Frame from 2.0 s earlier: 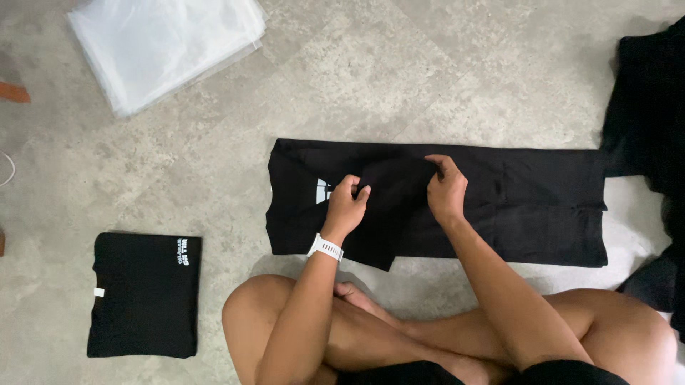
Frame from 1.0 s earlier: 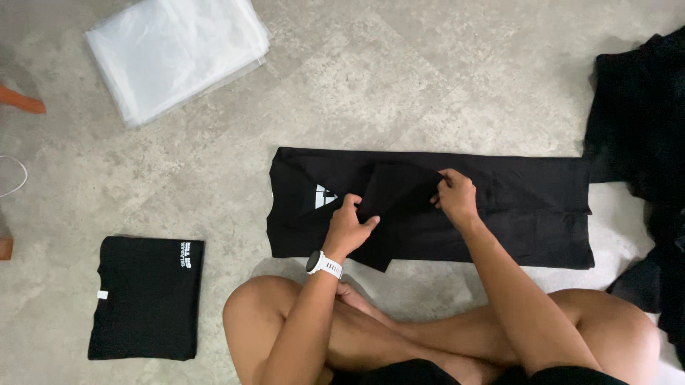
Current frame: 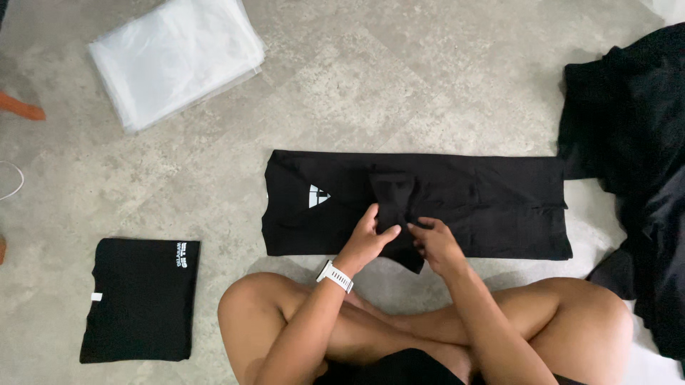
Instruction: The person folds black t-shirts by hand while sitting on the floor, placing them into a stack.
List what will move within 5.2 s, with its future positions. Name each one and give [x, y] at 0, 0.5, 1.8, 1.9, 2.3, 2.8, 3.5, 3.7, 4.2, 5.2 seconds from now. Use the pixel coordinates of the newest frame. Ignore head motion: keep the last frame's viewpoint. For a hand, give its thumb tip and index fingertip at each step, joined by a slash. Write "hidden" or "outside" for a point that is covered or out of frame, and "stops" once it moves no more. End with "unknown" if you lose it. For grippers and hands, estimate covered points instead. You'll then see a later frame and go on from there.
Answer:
black t-shirt with white triangle logo: [415, 205] [408, 201] [410, 199] [409, 197] [401, 205] [407, 205] [411, 205] [409, 206] [406, 203] [407, 210]
left hand: [399, 225]/[391, 202] [460, 196]/[453, 195] [444, 226]/[414, 202] [432, 217]/[408, 201] [383, 205]/[371, 202] [371, 218]/[369, 189] [364, 211]/[356, 196] [350, 204]/[350, 197] [350, 202]/[343, 192] [336, 202]/[329, 195]
right hand: [411, 224]/[423, 218] [531, 168]/[528, 179] [478, 184]/[479, 187] [443, 178]/[443, 180] [368, 167]/[371, 172] [438, 226]/[424, 227] [401, 245]/[413, 238] [392, 242]/[407, 242] [395, 242]/[384, 244] [372, 186]/[364, 172]

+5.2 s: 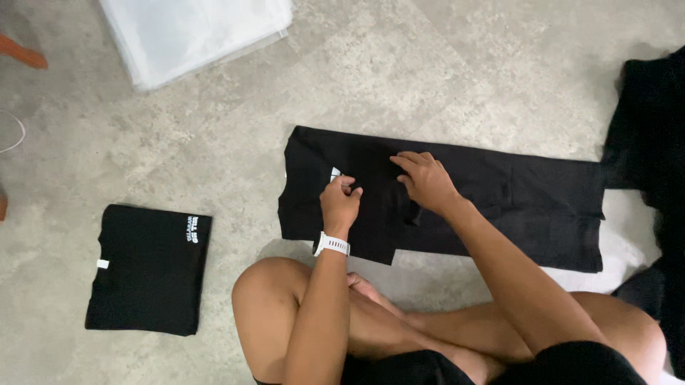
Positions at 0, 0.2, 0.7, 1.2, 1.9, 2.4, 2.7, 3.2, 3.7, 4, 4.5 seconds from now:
left hand: [360, 189]/[353, 181] [362, 190]/[353, 184] [351, 175]/[337, 169] [343, 171]/[340, 171] [336, 207]/[322, 196] [341, 190]/[329, 191] [349, 189]/[341, 185] [358, 190]/[353, 185] [360, 188]/[359, 186] [356, 189]/[352, 191] [358, 189]/[356, 183]
right hand: [402, 177]/[394, 161] [391, 173]/[394, 170] [374, 157]/[377, 149] [416, 181]/[426, 173] [365, 246]/[373, 245] [364, 263]/[376, 257] [372, 271]/[382, 263] [401, 216]/[418, 220] [391, 241]/[412, 228] [412, 216]/[426, 205] [417, 173]/[426, 159]

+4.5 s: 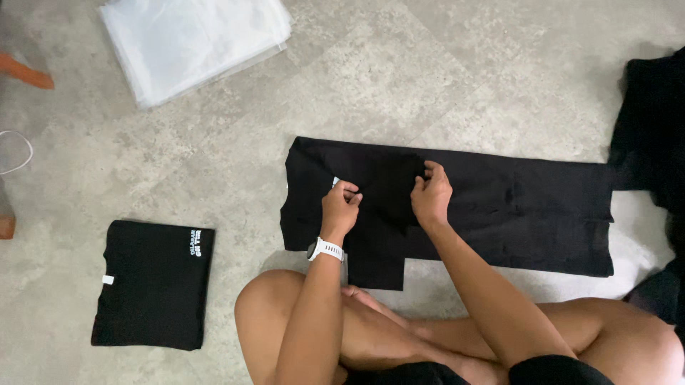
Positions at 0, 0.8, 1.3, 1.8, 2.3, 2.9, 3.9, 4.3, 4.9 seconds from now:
black t-shirt with white triangle logo: [444, 207] [444, 208] [445, 208] [443, 205] [446, 208] [446, 208] [435, 210] [408, 208] [400, 207]
left hand: [360, 198]/[358, 192] [369, 198]/[363, 191] [370, 180]/[355, 155] [367, 179]/[347, 151] [354, 232]/[337, 233] [366, 261]/[347, 254] [534, 289]/[526, 263] [490, 256]/[480, 249] [428, 249]/[426, 253]
right hand: [419, 180]/[428, 165] [426, 183]/[440, 160] [426, 177]/[429, 158] [404, 189]/[420, 164] [433, 265]/[432, 245] [424, 270]/[426, 265] [566, 209]/[578, 203] [476, 207]/[492, 184] [426, 196]/[442, 176]

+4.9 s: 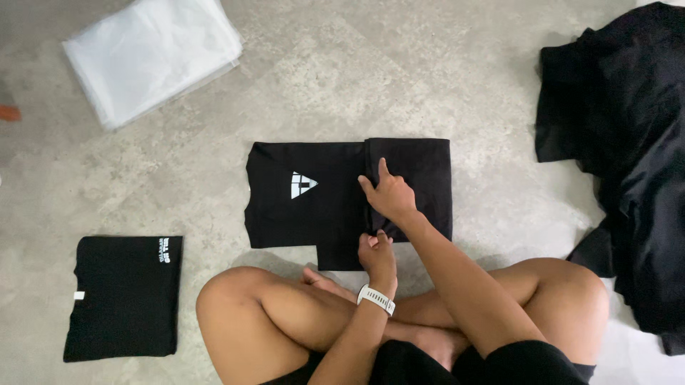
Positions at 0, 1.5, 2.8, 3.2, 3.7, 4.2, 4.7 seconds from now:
left hand: [380, 232]/[380, 236] [363, 219]/[343, 187] [316, 191]/[310, 178] [341, 180]/[339, 174] [316, 235]/[293, 234] [309, 242]/[284, 228] [359, 203]/[354, 176]
right hand: [366, 179]/[381, 161] [434, 191]/[448, 171] [435, 193]/[451, 174] [435, 193]/[451, 175] [436, 186]/[451, 177] [426, 193]/[446, 182] [428, 194]/[449, 181]

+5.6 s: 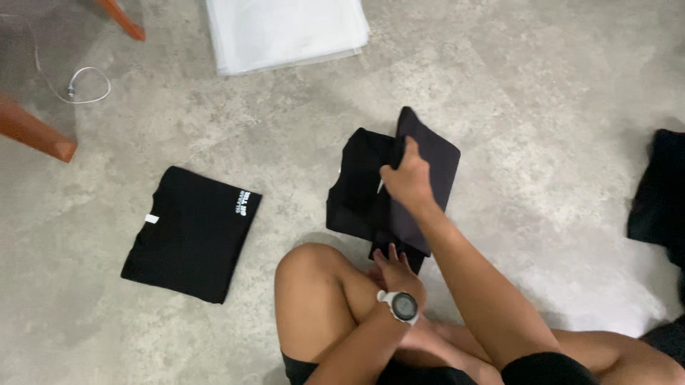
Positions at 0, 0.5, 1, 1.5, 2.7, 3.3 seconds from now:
black t-shirt with white triangle logo: [394, 187] [378, 192] [387, 189] [396, 188] [462, 229] [466, 231]
left hand: [408, 280]/[404, 253] [405, 274]/[398, 260] [362, 187]/[335, 188] [380, 192]/[354, 185] [414, 218]/[403, 212] [417, 223]/[404, 210]
right hand: [388, 169]/[408, 141] [400, 172]/[402, 158] [399, 207]/[419, 178] [377, 252]/[391, 196] [509, 269]/[521, 269] [529, 262]/[538, 262]

